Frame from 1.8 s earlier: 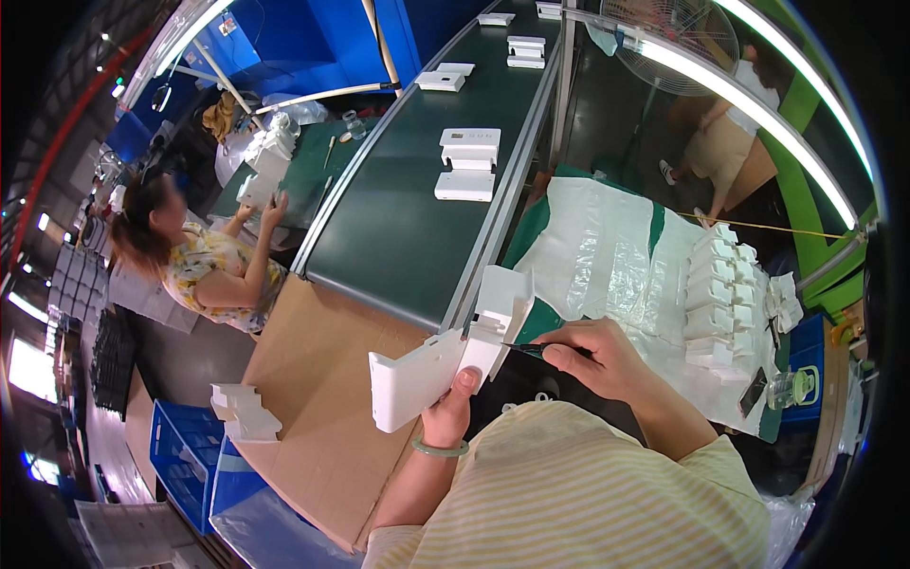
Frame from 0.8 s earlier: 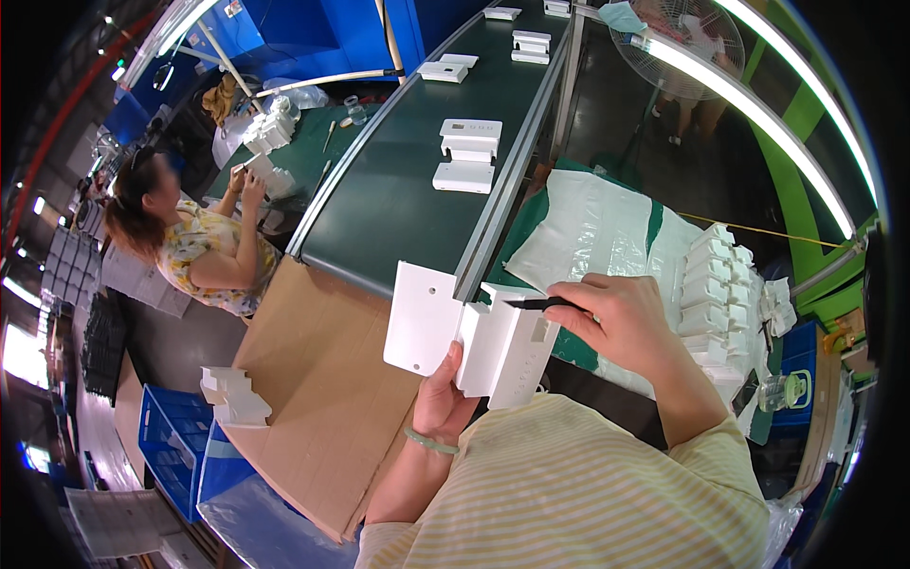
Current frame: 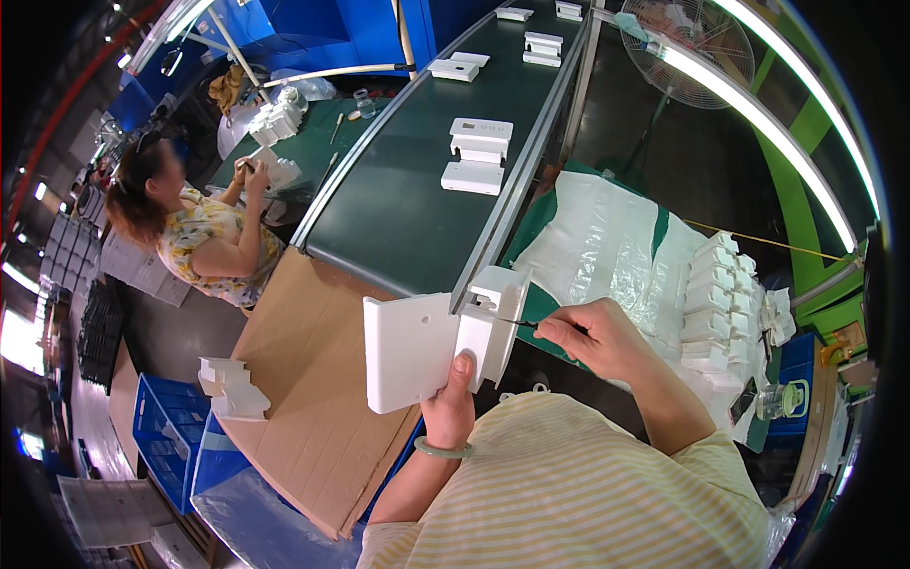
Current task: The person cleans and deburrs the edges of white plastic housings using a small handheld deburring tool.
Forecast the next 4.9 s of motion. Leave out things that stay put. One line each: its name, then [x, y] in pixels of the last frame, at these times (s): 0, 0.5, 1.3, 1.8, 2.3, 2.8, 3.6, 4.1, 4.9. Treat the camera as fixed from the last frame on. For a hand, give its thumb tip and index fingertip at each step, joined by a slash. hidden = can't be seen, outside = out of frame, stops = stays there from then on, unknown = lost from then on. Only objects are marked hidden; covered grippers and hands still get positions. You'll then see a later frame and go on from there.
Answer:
white plastic housing: [446, 339] [452, 333] [439, 365] [432, 386] [438, 383] [370, 399] [377, 396] [384, 399] [417, 372]
black deburring tool: [532, 326] [557, 260] [483, 238] [415, 264] [421, 267] [395, 344] [431, 270] [434, 255] [427, 285]
left hand: [458, 360]/[444, 333] [457, 350]/[449, 331] [420, 380]/[437, 355] [403, 400]/[424, 377] [397, 394]/[434, 366] [363, 415]/[361, 394] [366, 414]/[364, 396] [369, 415]/[366, 395] [376, 422]/[413, 381]
right hand: [543, 328]/[547, 332] [568, 275]/[582, 258] [466, 267]/[452, 259] [408, 307]/[425, 300] [423, 268]/[401, 286] [413, 345]/[416, 323] [443, 275]/[451, 262] [445, 260]/[471, 254] [411, 300]/[433, 292]

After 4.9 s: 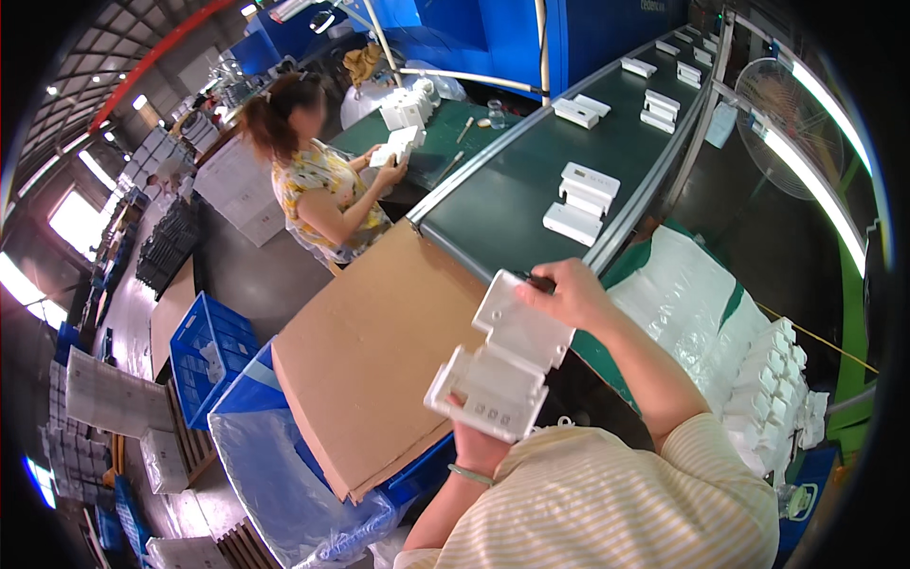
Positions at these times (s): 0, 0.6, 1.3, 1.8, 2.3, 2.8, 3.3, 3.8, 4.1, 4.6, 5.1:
white plastic housing: [503, 356] [518, 344] [467, 351] [469, 351] [449, 341] [450, 345] [438, 342] [438, 338] [526, 354] [629, 341] [641, 323]
black deburring tool: [537, 282] [591, 261] [558, 262] [548, 289] [522, 294] [510, 330] [506, 347] [581, 281] [630, 291] [698, 312] [699, 295]
left hand: [448, 392]/[493, 366] [444, 371]/[492, 342] [407, 381]/[454, 352] [416, 373]/[457, 347] [526, 380]/[489, 338] [487, 370]/[482, 353] [483, 374]/[478, 357] [463, 378]/[463, 362] [431, 341]/[462, 319] [530, 332]/[558, 316] [603, 381]/[551, 349]
right hand: [522, 289]/[540, 290] [567, 269]/[562, 292] [537, 275]/[521, 292] [520, 314]/[509, 302] [493, 321]/[491, 312] [520, 331]/[528, 330] [511, 353]/[525, 341] [584, 282]/[590, 295] [620, 291]/[599, 300] [677, 326]/[657, 328] [686, 296]/[661, 308]

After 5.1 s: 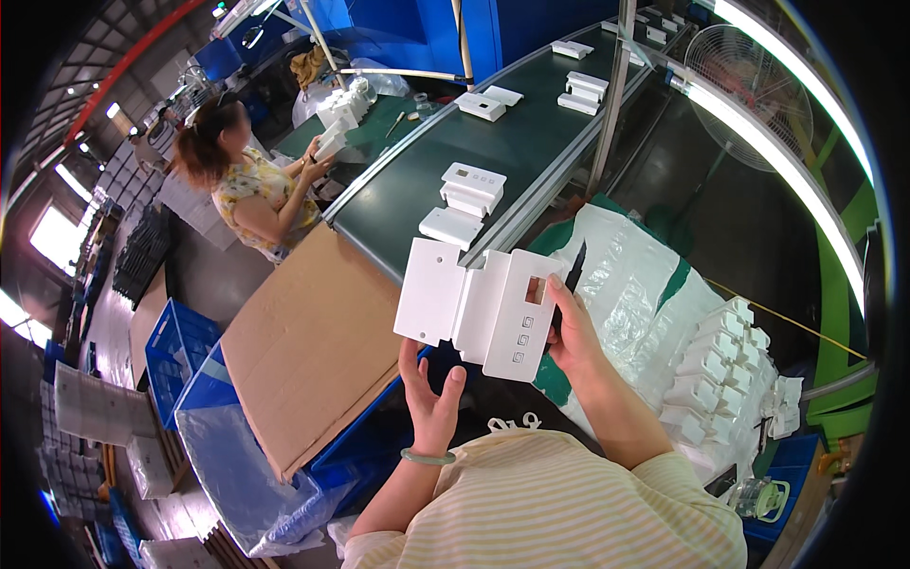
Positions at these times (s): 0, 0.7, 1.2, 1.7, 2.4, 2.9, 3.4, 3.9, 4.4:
white plastic housing: [476, 307] [382, 244] [369, 240] [375, 253] [377, 263] [333, 261] [289, 289] stops
white plastic housing: [462, 205] [462, 205] [462, 205] [462, 205] [462, 205] [462, 205] [462, 205] [439, 214] [367, 227]
black deburring tool: [574, 273] hidden hidden hidden [471, 208] [468, 224] [535, 232] [505, 205] [441, 255]
left hand: [458, 367]/[413, 336] [436, 323]/[368, 281] [391, 309]/[391, 284] [430, 316]/[385, 274] [360, 316]/[380, 294] [353, 303]/[337, 284] [317, 310]/[295, 304] [393, 294]/[399, 290] [392, 244]/[417, 249]
right hand: [553, 276]/[530, 290] [469, 259]/[451, 257] [442, 249]/[431, 245] [394, 297]/[405, 274] [444, 220]/[433, 228] [450, 226]/[443, 236] [512, 231]/[520, 237] [488, 223]/[504, 195] [422, 264]/[426, 242]

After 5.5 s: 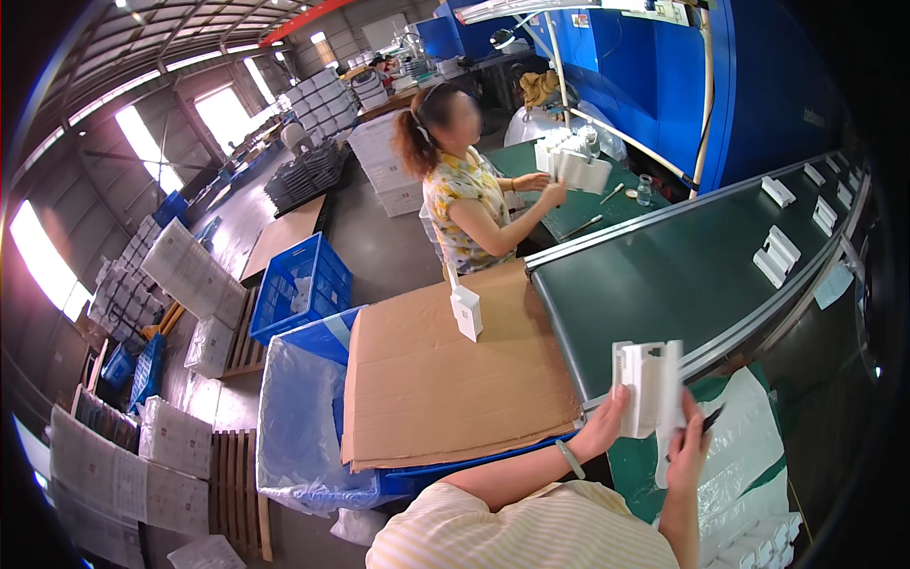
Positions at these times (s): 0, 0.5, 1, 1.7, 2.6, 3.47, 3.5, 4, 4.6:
white plastic housing: [650, 395] [678, 341] [660, 334] [665, 338] [660, 330] [688, 376] [688, 377] [681, 358] [674, 365]
black deburring tool: [707, 424] [693, 423] [677, 421] [677, 427] [661, 436] [690, 431] [687, 432] [661, 419] [700, 420]
left hand: [620, 387]/[636, 383] [596, 347]/[630, 342] [578, 357]/[601, 341] [585, 354]/[617, 345] [594, 370]/[603, 349] [616, 359]/[653, 366] [617, 360]/[654, 366] [613, 355]/[645, 355] [625, 344]/[654, 352]
right hand: [700, 412]/[685, 394] [732, 406]/[712, 404] [672, 424]/[675, 416] [676, 432]/[677, 426] [662, 441]/[666, 436] [689, 435]/[693, 436] [684, 436]/[688, 437] [662, 426]/[670, 431] [699, 428]/[715, 441]

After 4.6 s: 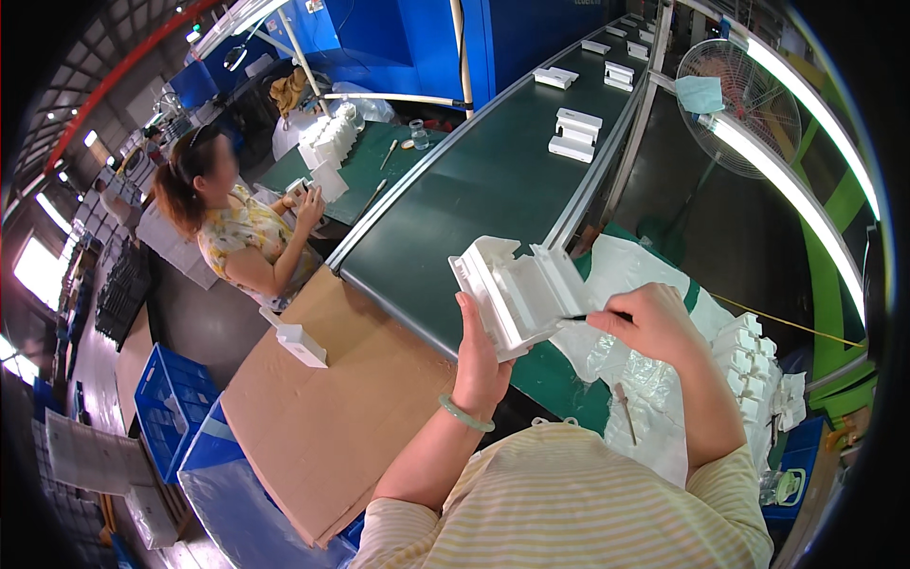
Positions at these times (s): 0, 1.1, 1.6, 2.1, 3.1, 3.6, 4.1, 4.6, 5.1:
white plastic housing: [518, 294] [529, 301] [538, 325] [517, 347] [495, 323] [501, 326] [507, 325] [506, 335] [520, 338]
black deburring tool: [590, 317] [580, 265] [563, 287] [550, 300] [520, 327] [523, 308] [524, 318] [555, 309] [589, 300]
left hand: [459, 295]/[499, 281] [469, 305]/[506, 296] [513, 333]/[527, 318] [480, 339]/[508, 331] [480, 385]/[454, 334] [509, 394]/[475, 335] [507, 383]/[474, 331] [531, 386]/[484, 342] [430, 344]/[489, 326]
right hand: [594, 326]/[620, 327] [588, 274]/[600, 273] [534, 307]/[546, 312] [505, 355]/[508, 352] [530, 332]/[517, 337] [534, 311]/[519, 329] [532, 319]/[524, 335] [515, 305]/[506, 328] [560, 312]/[563, 316]

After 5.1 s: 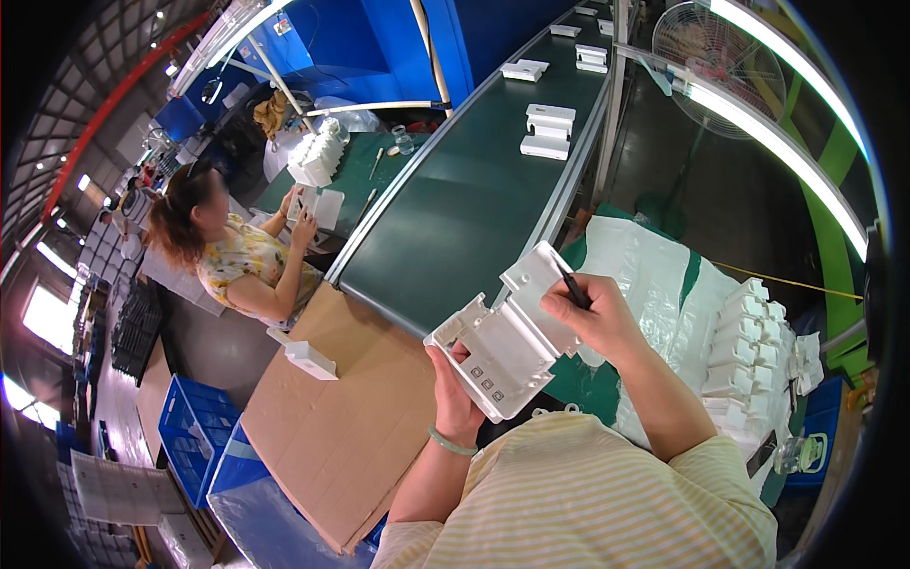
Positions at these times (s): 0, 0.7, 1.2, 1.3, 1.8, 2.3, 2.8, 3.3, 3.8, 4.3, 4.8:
white plastic housing: [509, 333] [533, 384] [545, 403] [546, 405] [547, 415] [547, 418] [549, 422] [526, 336] [551, 344] [545, 379] [540, 383]
black deburring tool: [573, 287] [559, 317] [546, 366] [545, 367] [540, 295] [544, 345] [531, 366] [622, 283] [625, 301] [633, 405] [591, 411]
wooden swab with pinkish tip: [635, 400] [635, 400] [635, 400] [635, 400] [635, 400] [635, 400] [635, 400] [635, 400] [635, 400] [627, 387] [582, 392]
left hand: [423, 348]/[480, 324] [458, 398]/[500, 355] [465, 408]/[508, 373] [468, 408]/[510, 374] [460, 384]/[510, 363] [430, 388]/[500, 368] [435, 393]/[509, 383] [429, 330]/[488, 307] [469, 353]/[521, 339] [526, 373]/[521, 376] [518, 377]/[511, 381]
right hand: [544, 303]/[549, 307] [564, 327]/[561, 314] [554, 374]/[553, 365] [554, 374]/[554, 365] [555, 314]/[569, 295] [551, 351]/[554, 346] [537, 362]/[539, 361] [619, 268]/[589, 290] [603, 309]/[598, 315] [630, 411]/[638, 405] [585, 416]/[586, 391]

